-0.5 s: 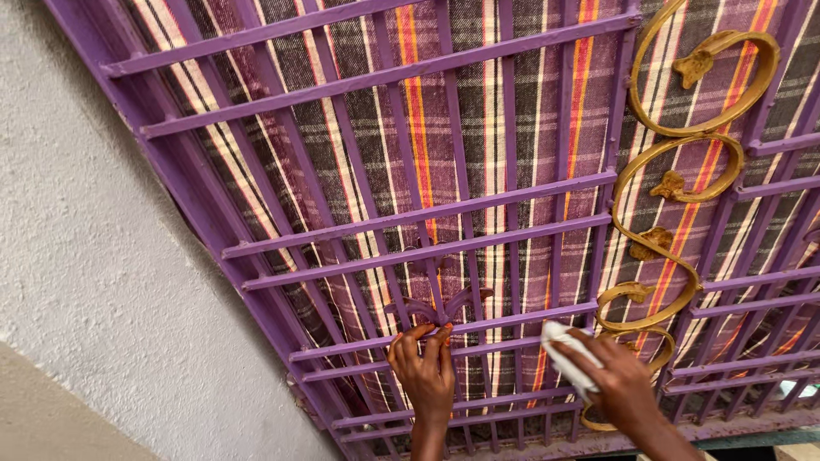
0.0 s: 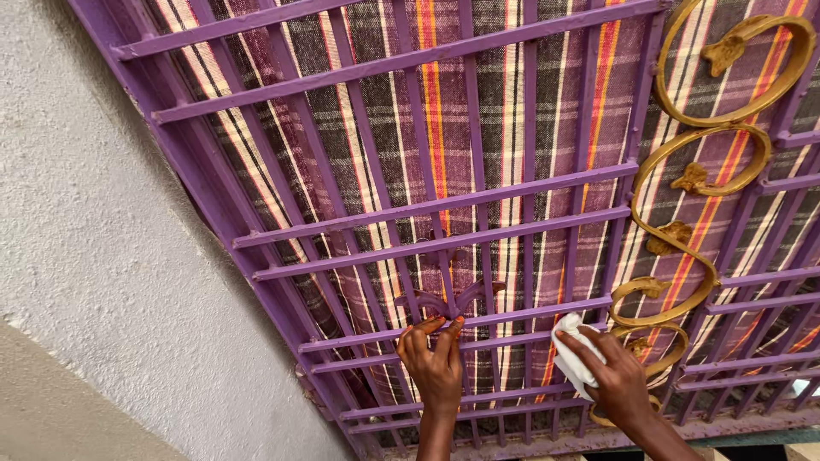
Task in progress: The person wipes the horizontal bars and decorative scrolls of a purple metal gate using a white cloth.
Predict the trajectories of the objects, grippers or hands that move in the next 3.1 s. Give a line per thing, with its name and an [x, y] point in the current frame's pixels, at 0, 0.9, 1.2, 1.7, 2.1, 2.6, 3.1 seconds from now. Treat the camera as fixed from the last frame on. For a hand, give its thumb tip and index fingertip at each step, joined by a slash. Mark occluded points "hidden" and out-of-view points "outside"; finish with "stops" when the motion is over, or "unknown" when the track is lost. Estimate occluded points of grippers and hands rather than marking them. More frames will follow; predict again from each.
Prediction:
white cloth: [577, 352] [525, 335] [491, 335] [534, 332] [612, 329] [500, 338] [490, 338]
left hand: [457, 333]/[456, 323] [451, 339]/[444, 322] [452, 338]/[445, 324] [453, 337]/[443, 326] [451, 335]/[442, 327] [453, 336]/[439, 328] [436, 351]/[426, 331]
right hand: [573, 367]/[558, 334] [518, 352]/[510, 330] [490, 349]/[468, 330] [533, 344]/[519, 324] [604, 346]/[598, 313] [496, 346]/[477, 333] [496, 344]/[470, 332]

